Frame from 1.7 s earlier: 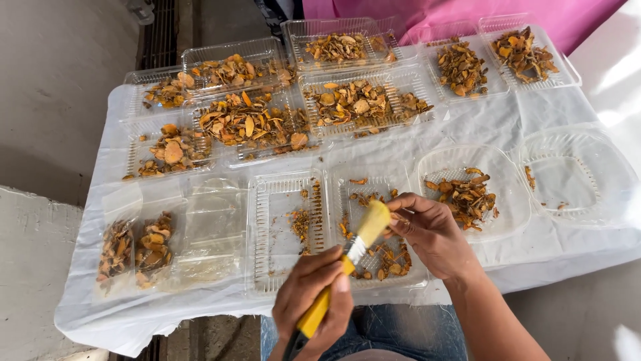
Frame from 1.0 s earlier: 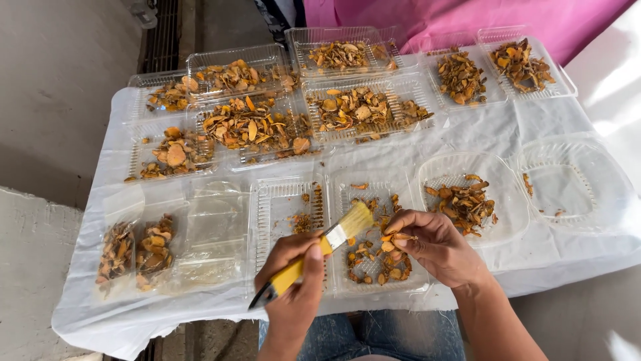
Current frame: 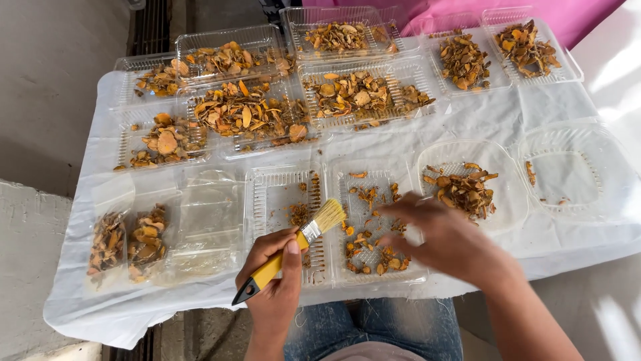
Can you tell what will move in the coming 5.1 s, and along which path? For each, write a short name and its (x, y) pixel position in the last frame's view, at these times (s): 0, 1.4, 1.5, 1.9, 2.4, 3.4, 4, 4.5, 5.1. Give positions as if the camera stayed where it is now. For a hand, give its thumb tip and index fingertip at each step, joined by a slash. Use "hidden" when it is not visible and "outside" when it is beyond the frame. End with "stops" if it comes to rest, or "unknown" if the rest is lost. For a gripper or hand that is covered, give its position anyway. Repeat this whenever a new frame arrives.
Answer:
yellow-handled paintbrush: (290, 251) (331, 272) (350, 269) (340, 272) (351, 270) (316, 263) (306, 264) (298, 265) (291, 265)
left hand: (293, 245)/(293, 235) (340, 267)/(339, 258) (351, 267)/(349, 259) (346, 266)/(345, 257) (356, 264)/(356, 263) (326, 264)/(322, 252) (316, 265)/(313, 250) (304, 265)/(303, 251) (297, 266)/(295, 252)
right hand: (390, 239)/(383, 205) (402, 223)/(396, 206) (401, 222)/(394, 206) (400, 223)/(394, 207) (403, 224)/(398, 208) (410, 256)/(407, 222) (403, 266)/(391, 257) (383, 244)/(381, 204) (351, 201)/(345, 182)

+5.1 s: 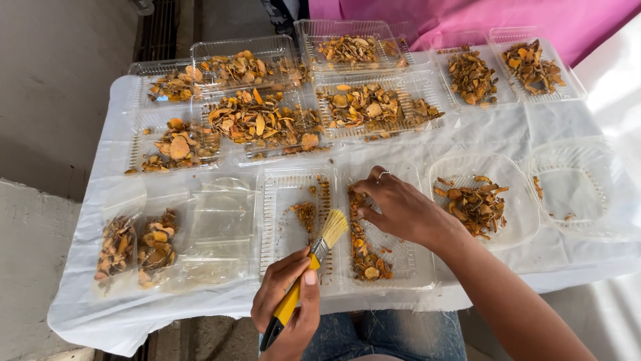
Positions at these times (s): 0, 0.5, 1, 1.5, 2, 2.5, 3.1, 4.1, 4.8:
yellow-handled paintbrush: (306, 274) (308, 273) (313, 270) (353, 267) (363, 258) (352, 269) (306, 270) stops
pinch of dried turmeric slices: hidden (355, 206) (360, 212) (393, 211) (399, 211) (418, 206) hidden hidden hidden
left hand: (312, 275)/(310, 261) (314, 271)/(312, 259) (318, 271)/(317, 259) (355, 271)/(351, 260) (368, 258)/(364, 251) (360, 269)/(356, 262) (310, 269)/(307, 257) stops
right hand: (362, 211)/(356, 192) (353, 218)/(354, 212) (369, 217)/(360, 207) (393, 220)/(387, 205) (399, 220)/(402, 205) (420, 210)/(433, 202) (427, 221)/(422, 194) (369, 229)/(362, 215) (374, 231)/(368, 226)

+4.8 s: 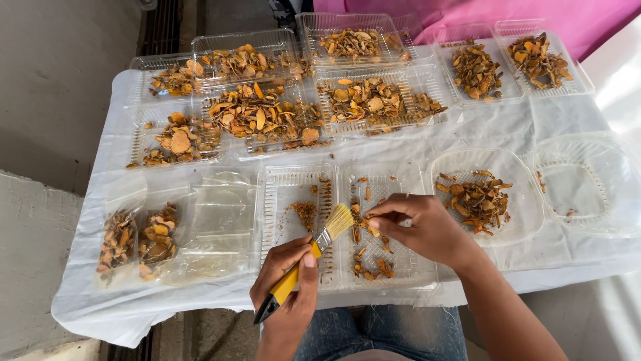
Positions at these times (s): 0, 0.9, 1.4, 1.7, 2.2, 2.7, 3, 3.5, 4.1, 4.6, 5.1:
yellow-handled paintbrush: (306, 261) (362, 276) (316, 269) (311, 268) (309, 271) (355, 271) (354, 271) (377, 281) (301, 275) (290, 269) (300, 257)
pinch of dried turmeric slices: (370, 223) (417, 208) (488, 196) (481, 201) hidden hidden hidden hidden hidden hidden hidden
pinch of dried turmeric slices: hidden hidden hidden hidden (372, 220) (400, 221) (400, 220) (406, 212) (479, 192) hidden hidden
left hand: (311, 261)/(309, 249) (370, 274)/(367, 266) (324, 271)/(320, 256) (318, 267)/(315, 257) (317, 268)/(316, 259) (359, 274)/(354, 263) (359, 273)/(356, 262) (378, 287)/(376, 279) (308, 276)/(303, 259) (296, 268)/(292, 257) (304, 258)/(304, 249)
right hand: (374, 224)/(369, 219) (431, 213)/(425, 196) (489, 200)/(493, 193) (464, 193)/(472, 185) (374, 229)/(373, 226) (408, 223)/(400, 208) (409, 221)/(400, 208) (416, 218)/(410, 205) (488, 197)/(482, 184) (392, 223)/(398, 177) (347, 259)/(344, 207)

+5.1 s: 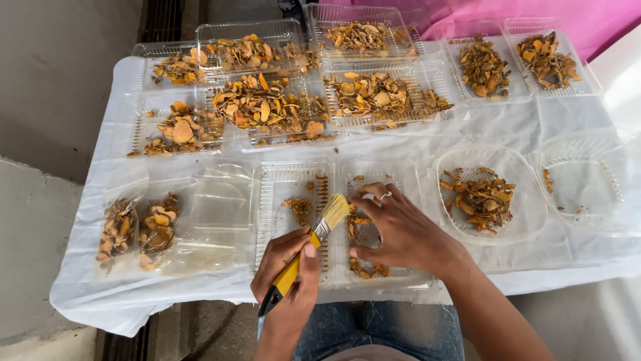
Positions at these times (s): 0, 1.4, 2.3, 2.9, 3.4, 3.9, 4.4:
yellow-handled paintbrush: (306, 251) (333, 274) (367, 269) (318, 258) (319, 254) (320, 256) (364, 264)
pinch of dried turmeric slices: (357, 220) (397, 211) (413, 210) hidden hidden hidden hidden
pinch of dried turmeric slices: hidden hidden hidden (391, 233) (383, 239) (379, 240) (405, 207)
left hand: (310, 251)/(309, 242) (340, 274)/(335, 262) (373, 265)/(369, 262) (324, 256)/(323, 246) (325, 250)/(325, 238) (326, 253)/(325, 242) (371, 265)/(367, 257)
right hand: (351, 254)/(349, 202) (405, 215)/(401, 202) (423, 215)/(418, 200) (442, 222)/(441, 190) (386, 257)/(377, 233) (378, 237)/(376, 240) (406, 211)/(396, 195)

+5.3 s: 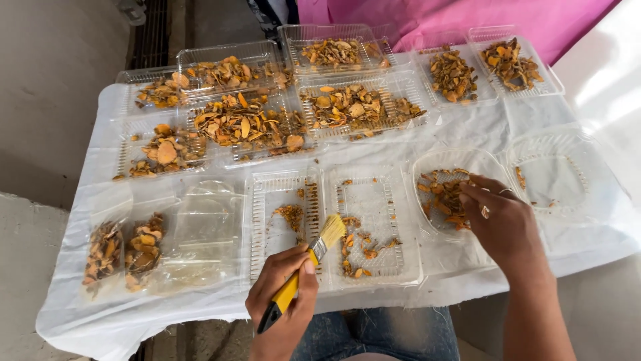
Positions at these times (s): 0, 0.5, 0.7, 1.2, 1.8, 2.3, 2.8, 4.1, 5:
pinch of dried turmeric slices: hidden hidden hidden hidden (349, 248) (346, 250) (345, 258) (438, 207) hidden
right hand: (467, 199)/(461, 187) (362, 200)/(354, 184) (360, 202)/(347, 187) (379, 242)/(367, 224) (349, 281)/(346, 217) (343, 269)/(338, 241) (344, 262)/(341, 258) (442, 213)/(445, 200) (407, 241)/(406, 251)

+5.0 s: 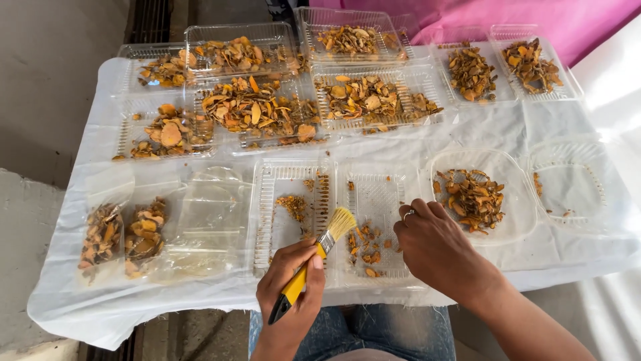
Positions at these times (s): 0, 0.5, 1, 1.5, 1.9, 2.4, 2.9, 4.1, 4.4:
yellow-handled paintbrush: (312, 261) (309, 260) (307, 259) (309, 258) (304, 258) (302, 260) (335, 273) (361, 279) (325, 272)
pinch of dried turmeric slices: (367, 248) (367, 248) (367, 248) (359, 240) (359, 242) (372, 232) (384, 217) (384, 196) (449, 178)
left hand: (317, 262)/(315, 248) (313, 262)/(312, 248) (313, 260)/(310, 247) (313, 256)/(311, 245) (307, 255)/(306, 245) (305, 258)/(305, 246) (337, 268)/(338, 259) (369, 277)/(365, 270) (336, 270)/(331, 263)
right hand: (413, 237)/(411, 247) (370, 195)/(351, 176) (380, 249)/(356, 229) (359, 251)/(352, 226) (352, 258)/(347, 235) (372, 236)/(366, 230) (386, 219)/(379, 207) (389, 199)/(390, 187) (451, 184)/(455, 172)

